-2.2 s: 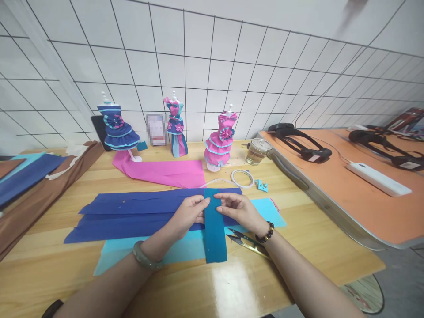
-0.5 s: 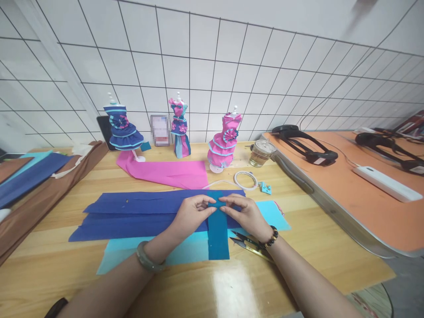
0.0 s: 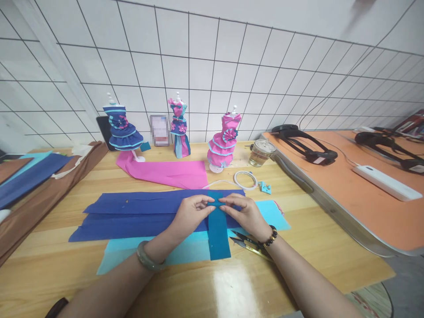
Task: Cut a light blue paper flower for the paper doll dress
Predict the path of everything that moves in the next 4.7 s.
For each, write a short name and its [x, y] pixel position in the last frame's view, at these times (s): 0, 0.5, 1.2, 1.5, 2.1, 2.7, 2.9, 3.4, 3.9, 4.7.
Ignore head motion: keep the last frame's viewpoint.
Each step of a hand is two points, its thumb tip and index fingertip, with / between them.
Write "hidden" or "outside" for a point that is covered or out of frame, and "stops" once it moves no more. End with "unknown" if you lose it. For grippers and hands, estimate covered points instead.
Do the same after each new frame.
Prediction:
left hand: [216, 208]/[215, 202] [214, 207]/[214, 203] [216, 208]/[217, 203] [215, 208]/[217, 203] [213, 207]/[217, 205] [213, 208]/[216, 209] [214, 209]/[217, 209] [221, 212]/[218, 206] [221, 214]/[213, 217] [219, 211]/[207, 215]

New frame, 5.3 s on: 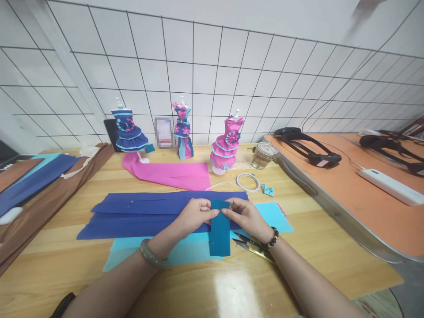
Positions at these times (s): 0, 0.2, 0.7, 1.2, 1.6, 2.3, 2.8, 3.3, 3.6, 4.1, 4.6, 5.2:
dark teal paper strip: [220, 229] [220, 230] [220, 228] [220, 225] [220, 224] [220, 219] [217, 221] [174, 191] [169, 187] [169, 193] stops
small dark teal paper square: hidden hidden hidden hidden hidden hidden [220, 201] [229, 209] stops
black and gold thread snips: [254, 246] [254, 246] [254, 246] [254, 246] [254, 246] [254, 246] [254, 246] [254, 246] [249, 245] [256, 247] [247, 246] [241, 243]
long dark blue paper sheet: [161, 214] [161, 214] [161, 214] [161, 214] [161, 214] [161, 214] [161, 214] [161, 214] [161, 214] [166, 217] [173, 214] [173, 214]
left hand: [222, 212]/[208, 215] [222, 212]/[208, 214] [220, 209]/[218, 207] [218, 207]/[217, 205] [216, 206]/[215, 199] [216, 202]/[213, 198] [219, 208]/[213, 197] [173, 180]/[171, 170] [174, 181]/[175, 172] [205, 235]/[212, 235] [192, 267]/[193, 257] [183, 260]/[187, 266]
right hand: [223, 211]/[223, 207] [224, 211]/[223, 206] [227, 209]/[222, 207] [228, 207]/[223, 207] [228, 206]/[224, 207] [232, 206]/[225, 208] [229, 208]/[221, 208] [239, 209]/[236, 211] [260, 248]/[259, 258] [269, 255]/[255, 248] [251, 254]/[246, 240] [246, 250]/[241, 240]

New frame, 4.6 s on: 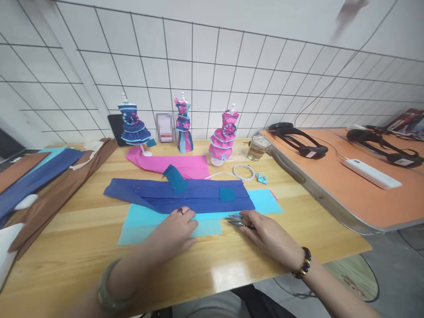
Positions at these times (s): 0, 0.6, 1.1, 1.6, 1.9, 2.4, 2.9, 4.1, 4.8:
black and gold thread snips: [241, 222] [236, 220] [235, 217] [231, 218] [227, 217] [224, 218] stops
left hand: [194, 239]/[195, 233] [186, 235]/[189, 240] [184, 235]/[189, 243] [184, 236]/[188, 244] [184, 235]/[189, 243] [185, 235]/[189, 242] [185, 234]/[189, 243] [195, 239]/[199, 241] [195, 238]/[198, 242]
right hand: [244, 228]/[241, 218] [241, 225]/[236, 218] [240, 224]/[235, 215] [234, 223]/[228, 214] [230, 223]/[225, 214] stops

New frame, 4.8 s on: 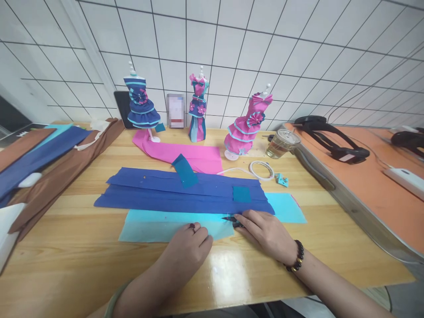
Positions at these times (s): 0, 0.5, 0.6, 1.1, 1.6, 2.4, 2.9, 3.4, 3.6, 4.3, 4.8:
black and gold thread snips: [237, 222] [238, 223] [237, 223] [237, 223] [249, 230] [232, 242] [255, 231] [255, 226] [249, 228] [239, 223] [237, 223]
left hand: [204, 241]/[207, 245] [204, 241]/[207, 245] [204, 241]/[207, 244] [204, 240]/[208, 244] [207, 243]/[205, 251] [217, 245]/[215, 239] [214, 241]/[212, 254] [204, 239]/[205, 245] [203, 241]/[204, 247] stops
right hand: [240, 229]/[236, 217] [242, 231]/[237, 220] [242, 231]/[237, 220] [242, 229]/[237, 218] [254, 237]/[247, 223] [236, 233]/[234, 252] [254, 223]/[253, 235] [259, 235]/[251, 221] [255, 235]/[247, 222] [243, 231]/[237, 217] [241, 231]/[235, 218]

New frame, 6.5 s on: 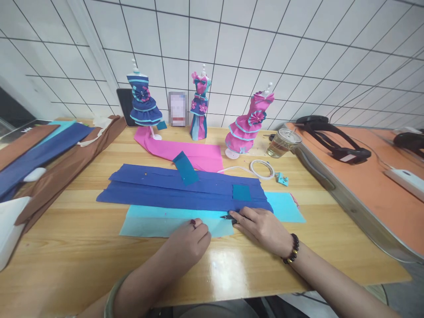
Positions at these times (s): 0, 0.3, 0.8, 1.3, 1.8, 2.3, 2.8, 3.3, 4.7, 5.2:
black and gold thread snips: [235, 220] [234, 220] [231, 219] [229, 219] [228, 219] [226, 219] [225, 219] [221, 218] [220, 219] [216, 218]
right hand: [238, 226]/[231, 213] [237, 227]/[231, 216] [237, 226]/[230, 215] [235, 224]/[226, 213] [236, 224]/[227, 216] [236, 222]/[224, 213] [235, 222]/[223, 215] [236, 221]/[220, 214] [232, 222]/[218, 215] [229, 222]/[215, 215]

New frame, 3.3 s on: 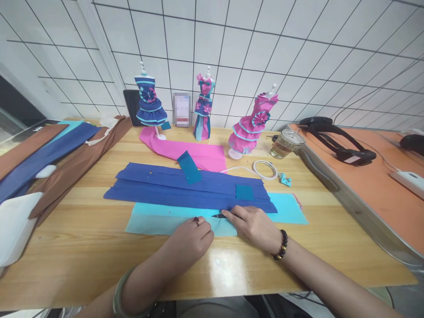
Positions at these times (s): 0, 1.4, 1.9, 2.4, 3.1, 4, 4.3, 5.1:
left hand: [207, 236]/[204, 242] [207, 237]/[204, 243] [207, 238]/[204, 242] [204, 235]/[204, 239] [192, 241]/[193, 245] stops
right hand: [239, 220]/[224, 212] [235, 220]/[221, 213] [232, 220]/[218, 213] stops

